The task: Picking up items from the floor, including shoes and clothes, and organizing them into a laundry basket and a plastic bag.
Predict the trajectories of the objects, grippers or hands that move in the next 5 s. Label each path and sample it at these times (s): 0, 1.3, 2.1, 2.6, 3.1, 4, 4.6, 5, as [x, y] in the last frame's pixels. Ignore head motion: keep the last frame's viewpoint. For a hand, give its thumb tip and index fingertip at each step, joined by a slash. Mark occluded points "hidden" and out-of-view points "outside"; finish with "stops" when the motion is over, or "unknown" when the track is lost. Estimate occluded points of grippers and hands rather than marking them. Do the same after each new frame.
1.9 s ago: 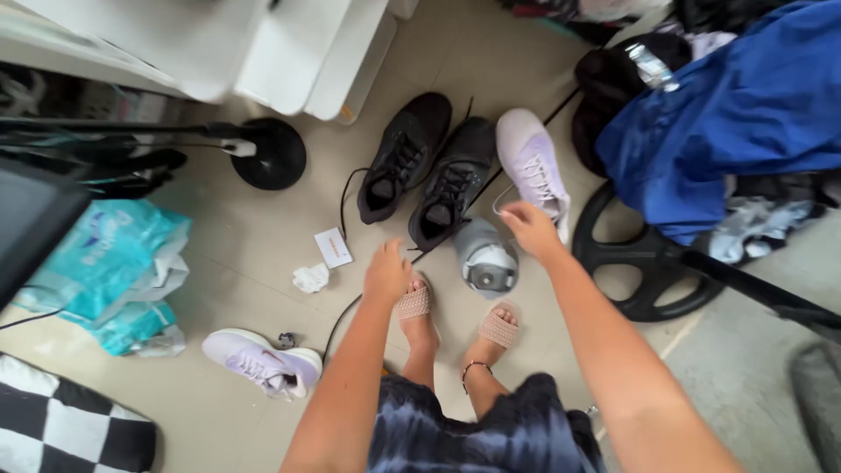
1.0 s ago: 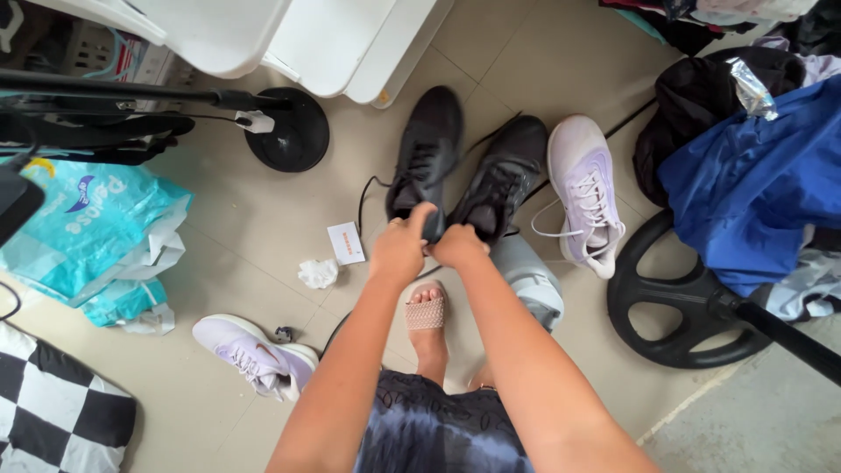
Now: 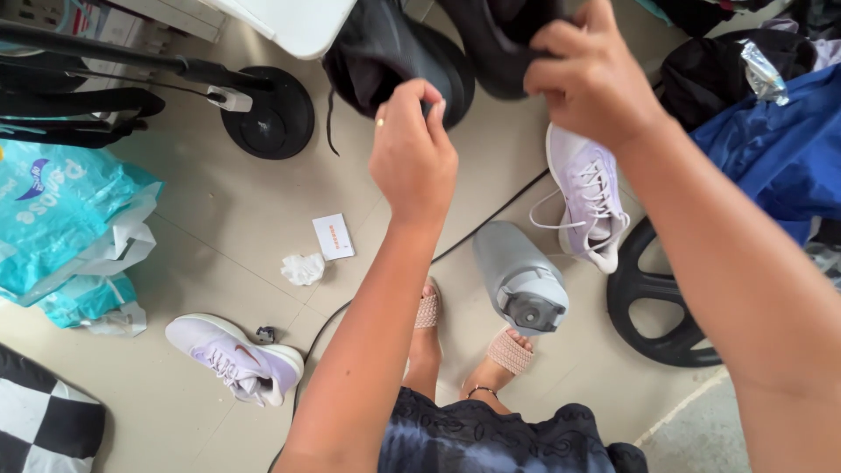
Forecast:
black sneaker: [398, 59] [379, 10] [359, 24] [359, 24] [359, 24] [359, 24] hidden hidden
black sneaker: [502, 33] outside outside outside outside outside hidden hidden
small black child's sandal: hidden outside [583, 27] [694, 68] [375, 158] hidden hidden hidden
left hand: [439, 106]/[434, 94] [397, 54]/[335, 14] unknown
right hand: [556, 86]/[536, 92] outside [571, 90]/[597, 76] [670, 146]/[683, 128] [431, 293]/[411, 249] unknown

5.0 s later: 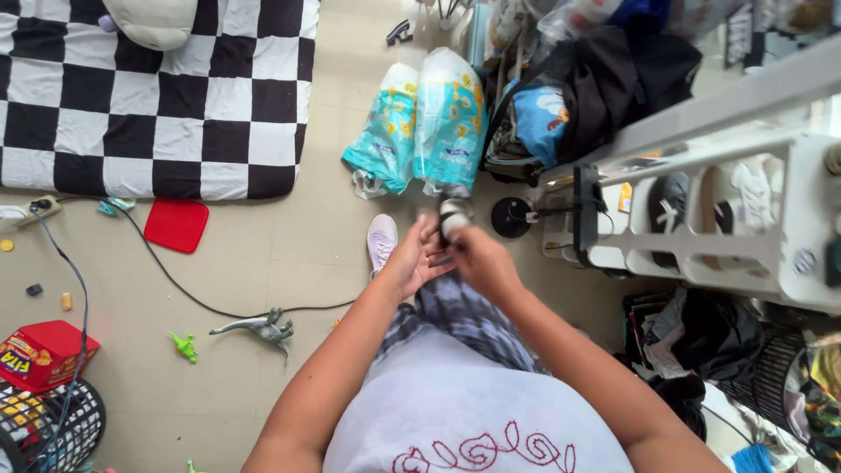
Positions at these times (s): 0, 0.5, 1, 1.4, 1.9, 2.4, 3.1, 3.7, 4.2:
small black child's sandal: [455, 215] [492, 131] [488, 131] [496, 120] [501, 139] hidden hidden hidden hidden
left hand: [421, 220]/[446, 228] [436, 155]/[445, 163] [448, 153]/[454, 163] [441, 146]/[446, 155] [442, 148]/[446, 158] [427, 172]/[431, 179] [400, 284]/[403, 288] [399, 302]/[390, 294] [404, 284]/[394, 278]
right hand: [451, 252]/[449, 240] [485, 143]/[483, 141] [480, 141]/[482, 142] [488, 137]/[490, 137] [501, 149]/[508, 144] [486, 151]/[492, 142] [474, 312]/[472, 309] [479, 368]/[478, 364] [535, 396]/[539, 397]

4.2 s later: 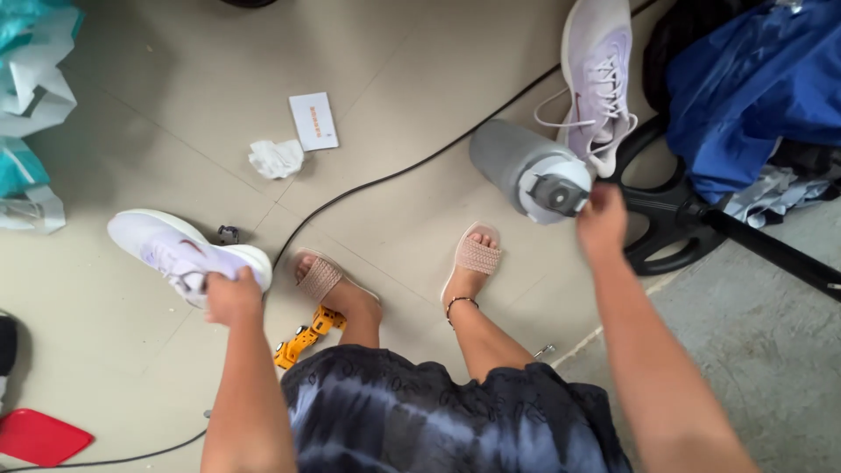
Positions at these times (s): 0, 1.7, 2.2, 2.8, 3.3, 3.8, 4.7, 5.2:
lavender sneaker: [187, 258] outside hidden hidden hidden hidden hidden hidden
lavender sneaker: [598, 81] outside hidden hidden hidden hidden hidden hidden
gray water bottle: [530, 171] [530, 171] [530, 171] [513, 163] [490, 164] [368, 156] [318, 170] [315, 162]
left hand: [248, 273]/[230, 279] outside unknown
right hand: [579, 200]/[587, 194] outside unknown

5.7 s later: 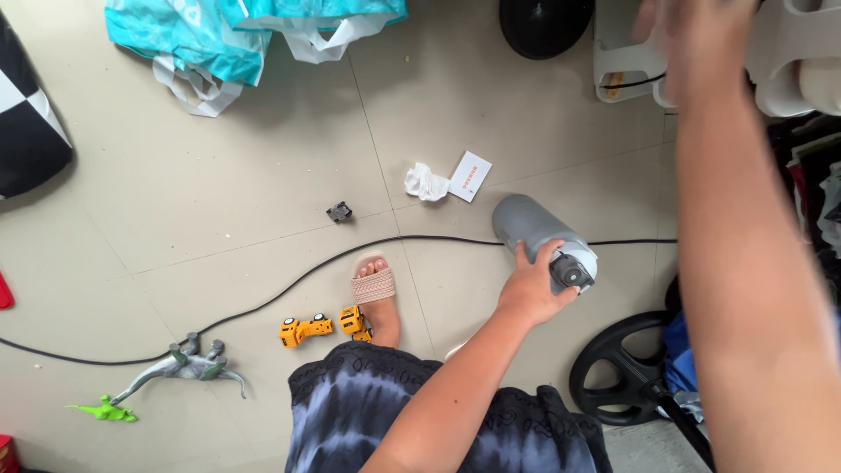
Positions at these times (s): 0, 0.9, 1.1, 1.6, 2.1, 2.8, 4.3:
gray water bottle: [543, 242] [568, 174] [580, 41] hidden hidden hidden outside
crumpled white tissue: [424, 183] [424, 183] [424, 183] [424, 183] [424, 183] [423, 243] [593, 434]
white folded paper leaflet: [469, 176] [469, 176] [469, 176] [469, 176] [469, 176] [489, 196] [694, 285]
left hand: [573, 299]/[557, 242] [482, 325]/[466, 297] [467, 320]/[452, 293] [441, 304]/[429, 283] [429, 269]/[420, 253] [418, 247]/[415, 241] [608, 447]/[598, 425]

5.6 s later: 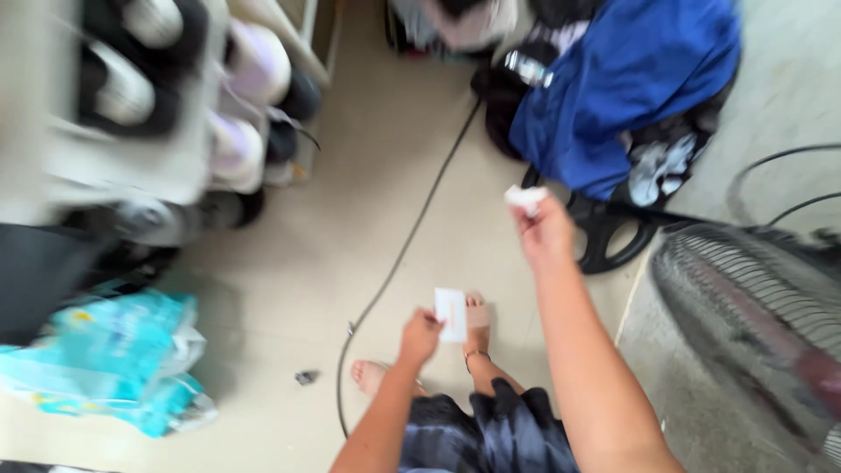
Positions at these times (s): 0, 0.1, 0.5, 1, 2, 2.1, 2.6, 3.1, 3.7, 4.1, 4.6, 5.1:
crumpled white tissue: [526, 200] [602, 115] hidden hidden hidden hidden hidden hidden hidden hidden hidden hidden
white folded paper leaflet: [451, 315] [459, 325] [431, 319] [494, 440] outside outside outside outside outside outside outside outside
left hand: [443, 319]/[432, 316] [449, 328]/[438, 325] [425, 331]/[414, 329] [470, 466]/[455, 456] outside outside unknown
right hand: [538, 191]/[537, 186] [616, 112]/[630, 103] outside [508, 465]/[480, 446] outside unknown

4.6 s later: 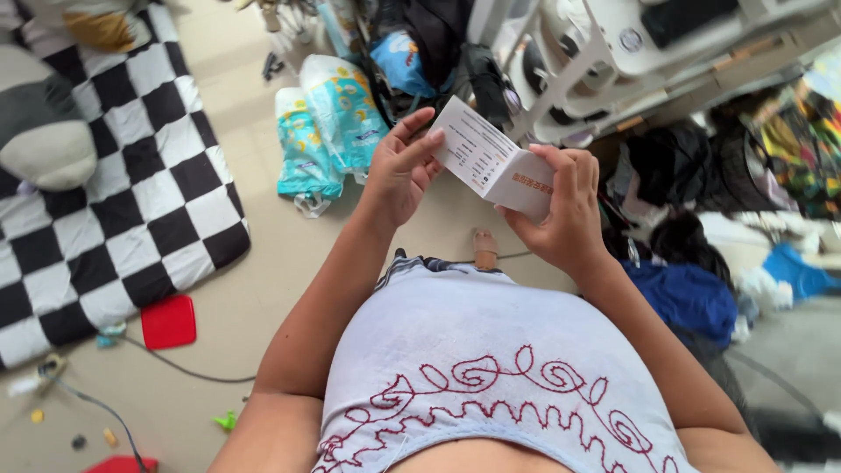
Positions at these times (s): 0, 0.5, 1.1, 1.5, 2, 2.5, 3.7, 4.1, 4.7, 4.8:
white folded paper leaflet: [491, 160] [504, 140] [470, 189] [435, 224] [422, 219] [441, 162] outside outside outside outside
left hand: [437, 136]/[433, 114] [442, 87]/[436, 72] [371, 169]/[373, 141] [331, 228]/[324, 208] [374, 208]/[336, 172] [446, 196]/[449, 167] outside outside outside outside
right hand: [502, 207]/[536, 148] [539, 144]/[545, 126] [508, 173]/[492, 164] [473, 178]/[452, 162] [443, 203]/[437, 203] [450, 146]/[442, 143] outside outside outside outside

